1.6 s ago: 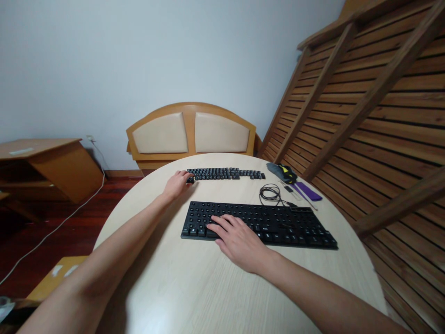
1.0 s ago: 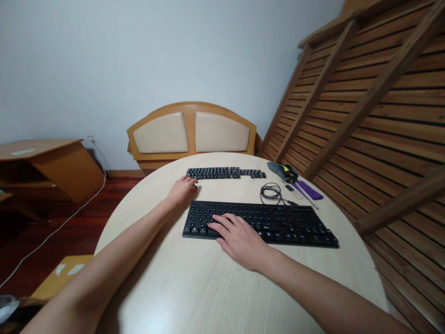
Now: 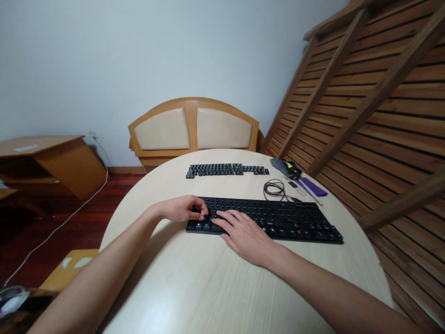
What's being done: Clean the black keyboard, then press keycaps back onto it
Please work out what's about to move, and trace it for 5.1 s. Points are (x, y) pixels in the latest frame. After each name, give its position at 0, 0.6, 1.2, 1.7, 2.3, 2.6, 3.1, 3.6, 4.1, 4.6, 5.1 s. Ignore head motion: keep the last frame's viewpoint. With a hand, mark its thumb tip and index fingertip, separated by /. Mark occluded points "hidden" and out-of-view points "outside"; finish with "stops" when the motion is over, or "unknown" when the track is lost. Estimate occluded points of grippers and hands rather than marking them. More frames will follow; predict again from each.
wide black keycap: (190, 176) (190, 176) (190, 176) (190, 176) (190, 176) (190, 176) (190, 176) (190, 176) (191, 177) (191, 178) (189, 185)
left hand: (204, 219)/(205, 218) (203, 221)/(206, 220) (206, 220)/(209, 221) (207, 216)/(207, 220) (207, 216)/(207, 220) (207, 217)/(206, 220) (207, 218)/(206, 221) (194, 187)/(196, 179) (193, 189)/(192, 173) (194, 188)/(192, 173) (190, 188)/(193, 186)

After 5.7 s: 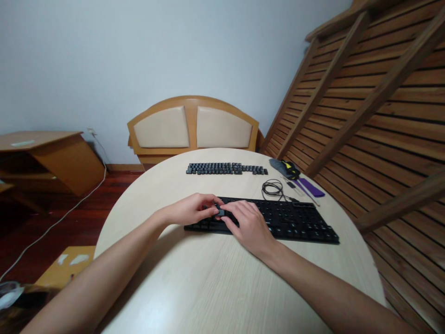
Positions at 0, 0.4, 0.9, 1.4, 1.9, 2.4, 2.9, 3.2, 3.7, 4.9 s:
wide black keycap: (220, 212) (220, 211) (192, 210) (192, 213) stops
left hand: (219, 211)/(224, 208) (216, 214)/(219, 210) (191, 215)/(193, 214) (191, 217)/(192, 215) (191, 218)/(193, 216) (192, 220)/(194, 219) stops
right hand: (223, 217)/(219, 208) (224, 216)/(222, 210) (220, 231)/(215, 220) stops

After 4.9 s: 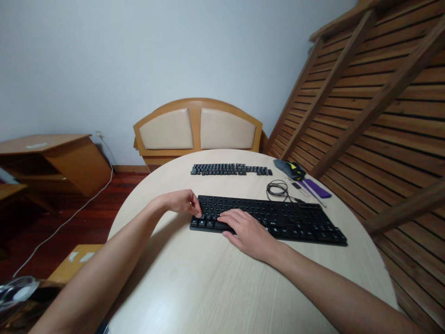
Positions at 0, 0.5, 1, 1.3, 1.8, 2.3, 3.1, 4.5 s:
black keyboard: (266, 220) (266, 220) (262, 220) (250, 218) (244, 217) (241, 218) (236, 220) (236, 220)
wide black keycap: (199, 215) (199, 216) (175, 218) stops
long black keycap: (241, 173) (241, 173) (241, 173) (241, 173) (241, 173) (240, 174) (255, 212) (252, 222)
left hand: (200, 218)/(200, 218) (199, 218)/(193, 208) (211, 204)/(211, 199) (217, 202)/(223, 195) (226, 241)/(230, 202) (216, 241)/(225, 201) (237, 245)/(247, 223) (236, 244)/(245, 222)
right hand: (225, 233)/(217, 222) (224, 233)/(217, 222) (219, 235)/(212, 222) (221, 218)/(211, 217) (247, 174)/(245, 170) (242, 177)/(243, 176) (254, 214)/(248, 213) (256, 221)/(251, 223)

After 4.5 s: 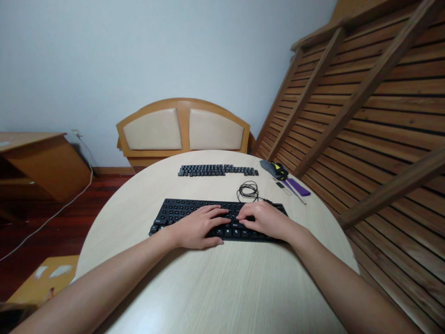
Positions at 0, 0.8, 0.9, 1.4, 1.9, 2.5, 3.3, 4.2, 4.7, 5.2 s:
small black keycap: hidden hidden (223, 174) (223, 174) (223, 173) (228, 209) (229, 216) (229, 220) stops
right hand: (242, 221)/(237, 223) (244, 221)/(236, 223) (244, 219)/(236, 222) (231, 179)/(228, 174) (224, 177)/(226, 173) (231, 209)/(229, 208) (231, 218)/(230, 218) (232, 219)/(232, 220) stops

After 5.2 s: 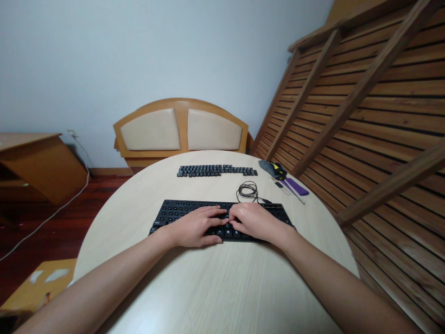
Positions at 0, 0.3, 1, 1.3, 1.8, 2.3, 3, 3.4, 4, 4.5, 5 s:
small black keycap: hidden (219, 174) (219, 174) (219, 174) (224, 186) (223, 217) (222, 218) (222, 219) (223, 220) (223, 222) (217, 226)
right hand: (233, 221)/(231, 223) (233, 220)/(231, 223) (225, 179)/(223, 175) (219, 178)/(221, 172) (225, 188)/(224, 185) (225, 219)/(222, 218) (225, 220)/(221, 217) (225, 220)/(221, 220) (226, 220)/(224, 222) (226, 221)/(225, 223) (238, 207)/(236, 209)

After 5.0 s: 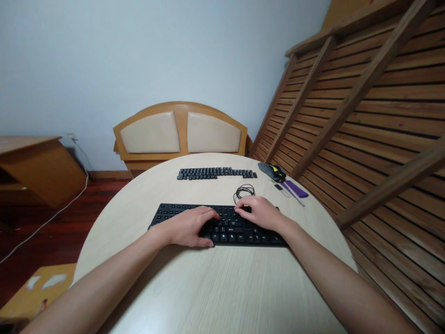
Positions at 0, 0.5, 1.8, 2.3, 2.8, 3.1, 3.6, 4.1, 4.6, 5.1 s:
black keyboard: (221, 225) (207, 225) (199, 223) stops
small black keycap: (250, 176) (250, 177) (248, 217) (247, 221) stops
left hand: (212, 245)/(221, 221) (221, 252)/(229, 213) (224, 248)/(230, 219) stops
right hand: (238, 210)/(236, 212) (251, 183)/(250, 180) (247, 219)/(246, 220) (247, 223)/(247, 223) stops

